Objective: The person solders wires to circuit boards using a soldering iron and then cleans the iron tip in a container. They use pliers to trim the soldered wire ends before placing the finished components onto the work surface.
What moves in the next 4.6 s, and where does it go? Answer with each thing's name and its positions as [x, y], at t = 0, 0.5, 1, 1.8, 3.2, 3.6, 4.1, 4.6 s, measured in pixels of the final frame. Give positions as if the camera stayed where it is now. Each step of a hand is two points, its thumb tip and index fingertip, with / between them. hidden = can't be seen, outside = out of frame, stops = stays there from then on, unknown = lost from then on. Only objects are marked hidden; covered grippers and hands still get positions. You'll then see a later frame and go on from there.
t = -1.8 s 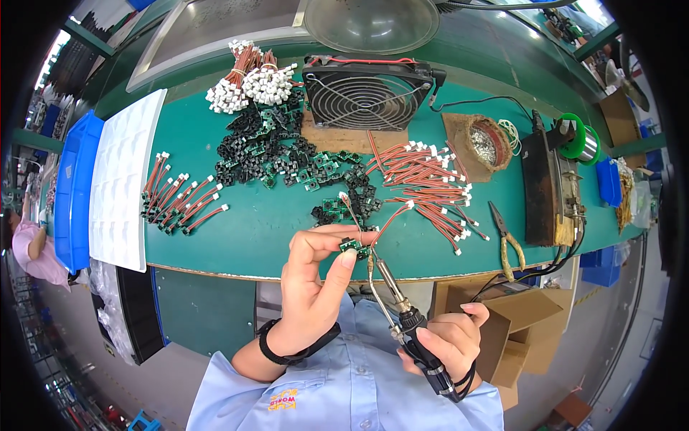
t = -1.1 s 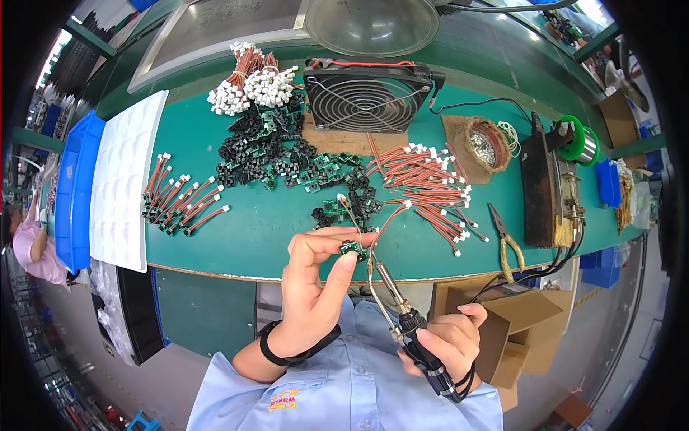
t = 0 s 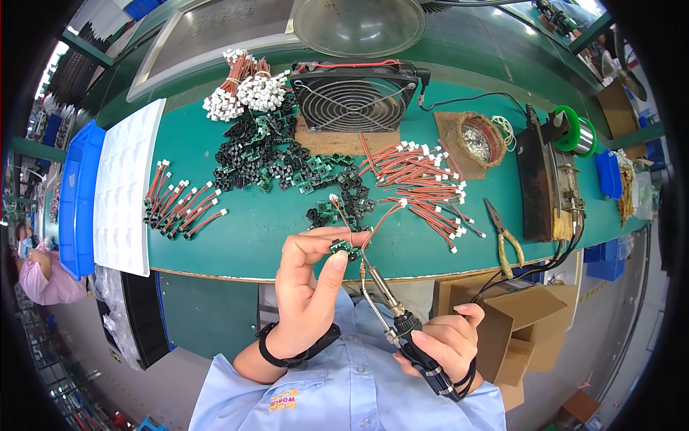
soldering iron with solder feed tube: [407, 325] [499, 216] [411, 322] hidden [465, 206] [439, 192] [475, 195] [495, 212]
green circuit board with two wire leads: [344, 249] [337, 261] [333, 242] [334, 247] [200, 237] [181, 223] [179, 229] [179, 229]
small green circuit board: hidden hidden hidden hidden [362, 237] [362, 237] [362, 237] [366, 251]
left hand: [342, 256]/[333, 248] [324, 255]/[330, 256] [329, 249]/[325, 240] [334, 254]/[327, 246] [193, 234]/[198, 232] [180, 229]/[177, 226] [328, 263]/[324, 249] [360, 265]/[361, 250]
right hand: [396, 354]/[412, 335] [489, 222]/[513, 198] [400, 349]/[410, 334] unknown

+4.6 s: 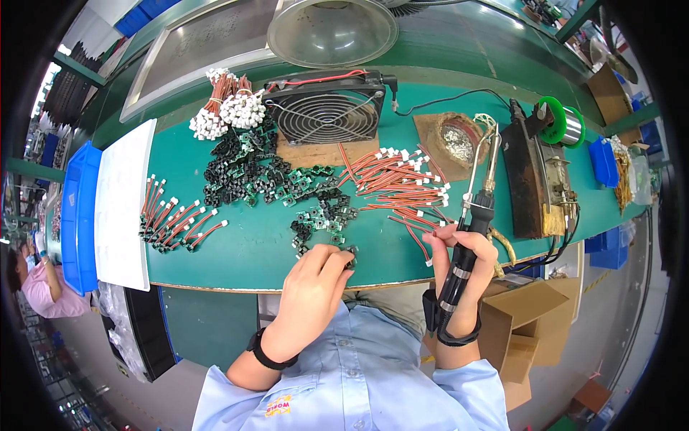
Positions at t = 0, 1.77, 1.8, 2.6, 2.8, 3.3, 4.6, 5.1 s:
soldering iron with solder feed tube: [479, 213] [393, 256] [393, 256] [392, 254] [392, 253] [390, 254] [394, 253] [406, 238]
small green circuit board: [351, 259] [343, 320] [343, 320] [345, 320] [346, 320] [348, 322] [354, 321] [361, 312]
red-black wire with white connector: [439, 227] [358, 326] [358, 326] [361, 324] [363, 324] [364, 326] [373, 321] [380, 306]
left hand: [347, 272]/[346, 258] [330, 314]/[349, 299] [329, 314]/[348, 298] [335, 311]/[347, 297] [333, 314]/[347, 298] [335, 315]/[348, 300] [343, 319]/[353, 306] [351, 319]/[357, 307]
right hand: [433, 239]/[458, 234] [353, 327]/[386, 303] [353, 327]/[386, 303] [356, 326]/[388, 300] [356, 328]/[387, 299] [358, 329]/[387, 299] [370, 324]/[396, 290] [372, 316]/[393, 277]

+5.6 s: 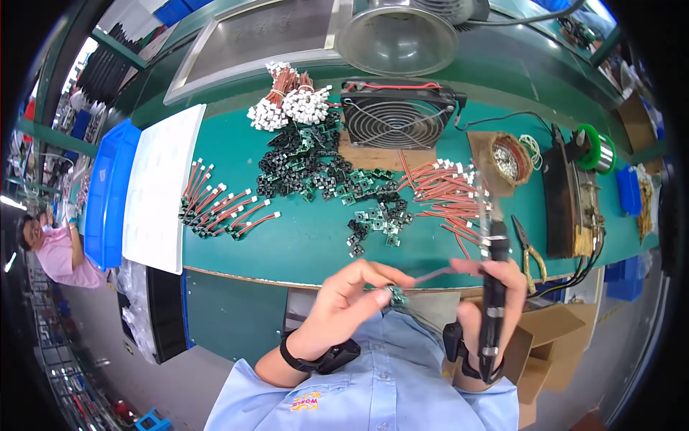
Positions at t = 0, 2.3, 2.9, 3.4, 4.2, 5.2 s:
soldering iron with solder feed tube: [496, 248] [423, 324] [514, 281] [499, 240] [471, 205] [513, 198]
small green circuit board: [395, 296] [366, 257] [368, 271] [350, 270] [382, 282] [381, 273]
red-black wire with white connector: [433, 275] [390, 228] [408, 246] [388, 242] [408, 259] [407, 254]
left hand: [387, 295]/[386, 291] [360, 262]/[355, 261] [355, 268]/[355, 269] [339, 270]/[340, 268] [375, 282]/[376, 278] [377, 282]/[377, 263]
right hand: [440, 317]/[481, 264] [412, 353]/[426, 330] [485, 290]/[515, 266] [482, 256]/[490, 246] [461, 235]/[461, 219] [473, 227]/[502, 211]

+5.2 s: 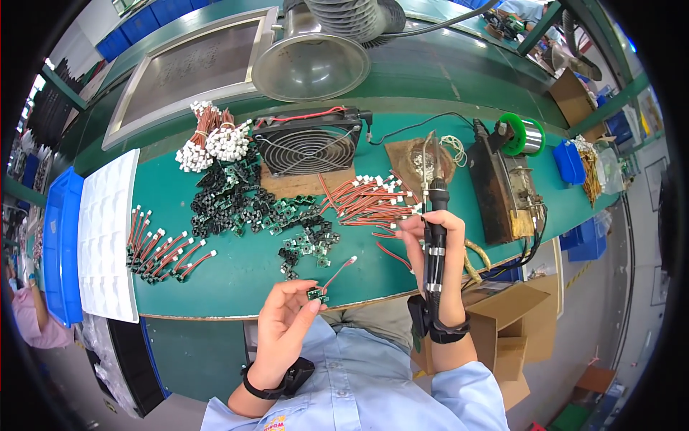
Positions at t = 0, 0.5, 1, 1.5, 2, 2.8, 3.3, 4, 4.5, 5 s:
soldering iron with solder feed tube: [437, 199] [404, 244] [378, 256] [366, 263] [366, 263] [368, 261] [366, 260] [365, 260] [365, 260] [380, 249]
small green circuit board: [318, 294] [334, 298] [335, 313] [331, 314] [332, 313] [334, 313] [335, 313] [337, 315] stops
red-black wire with white connector: [339, 273] [359, 272] [356, 301] [352, 304] [351, 304] [353, 303] [353, 303] [354, 303] [355, 306] [361, 294]
red-black wire with white connector: [409, 223] [384, 304] [365, 326] [365, 332] [367, 330] [370, 329] [370, 328] [372, 327] [372, 325] [377, 313]
left hand: [316, 304]/[312, 285] [333, 311]/[329, 285] [323, 313]/[335, 292] [316, 312]/[340, 297] [317, 313]/[337, 295] [320, 313]/[337, 296] [322, 312]/[339, 296] [325, 315]/[340, 298] [327, 316]/[339, 297] [337, 313]/[337, 303]
right hand: [402, 234]/[426, 215] [374, 309]/[408, 273] [357, 331]/[383, 289] [345, 335]/[368, 300] [346, 335]/[369, 300] [349, 334]/[373, 297] [349, 333]/[374, 297] [351, 333]/[373, 294] [355, 331]/[370, 292] [361, 322]/[378, 283]

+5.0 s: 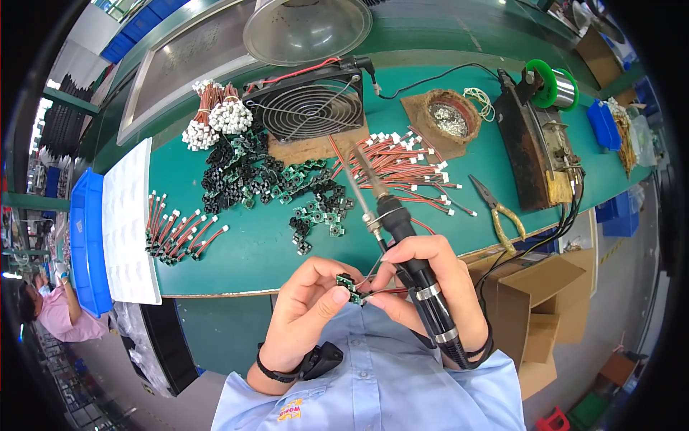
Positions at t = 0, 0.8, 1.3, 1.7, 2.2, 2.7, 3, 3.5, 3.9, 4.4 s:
soldering iron with solder feed tube: [394, 217] [409, 307] [406, 307] [404, 307] [404, 308] [401, 310] [402, 311] [401, 318] [477, 283] [433, 202]
small green circuit board: [350, 289] [312, 235] [318, 239] [320, 241] [318, 242] [317, 244] [315, 245] [308, 246] [293, 257] [193, 261]
red-black wire with white connector: [374, 269] [315, 206] [316, 209] [317, 210] [315, 212] [313, 213] [311, 212] [305, 213] [315, 225] [207, 238]
red-black wire with white connector: [390, 291] [350, 210] [349, 210] [350, 211] [349, 212] [348, 212] [347, 211] [341, 212] [352, 232] [213, 236]
red-black wire with white connector: [424, 225] [424, 225] [424, 225] [424, 225] [424, 225] [424, 225] [424, 225] [424, 225] [424, 225] [404, 214]
left hand: [344, 291]/[346, 279] [320, 244]/[312, 238] [326, 246]/[312, 244] [328, 247]/[314, 245] unknown
right hand: [373, 301]/[390, 257] [402, 335]/[409, 315] unknown

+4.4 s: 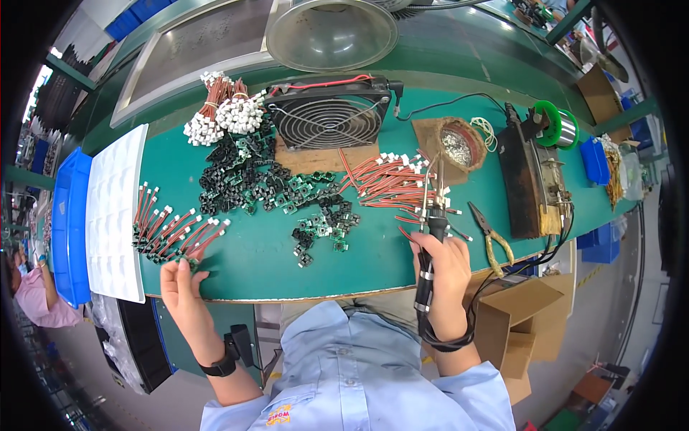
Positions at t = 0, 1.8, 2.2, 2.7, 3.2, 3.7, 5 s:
soldering iron with solder feed tube: [436, 224] [428, 266] [454, 254] [432, 249] [415, 270] [411, 273] [408, 266]
red-black wire with white connector: [407, 234] [379, 301] [411, 295] [395, 309] [381, 331] [383, 334] [392, 329]
small green circuit board: [340, 244] [340, 244] [338, 237] [368, 310] [360, 327] [358, 328] [363, 324]
left hand: [183, 259]/[186, 257] [352, 304]/[353, 298] [337, 247]/[333, 232] [363, 308]/[363, 291] [346, 323]/[362, 304] stops
right hand: [420, 249]/[425, 232] [391, 309]/[415, 296] [409, 301]/[444, 282] [394, 313]/[431, 281] [371, 333]/[407, 312] [368, 336]/[404, 318] [373, 332]/[406, 306]

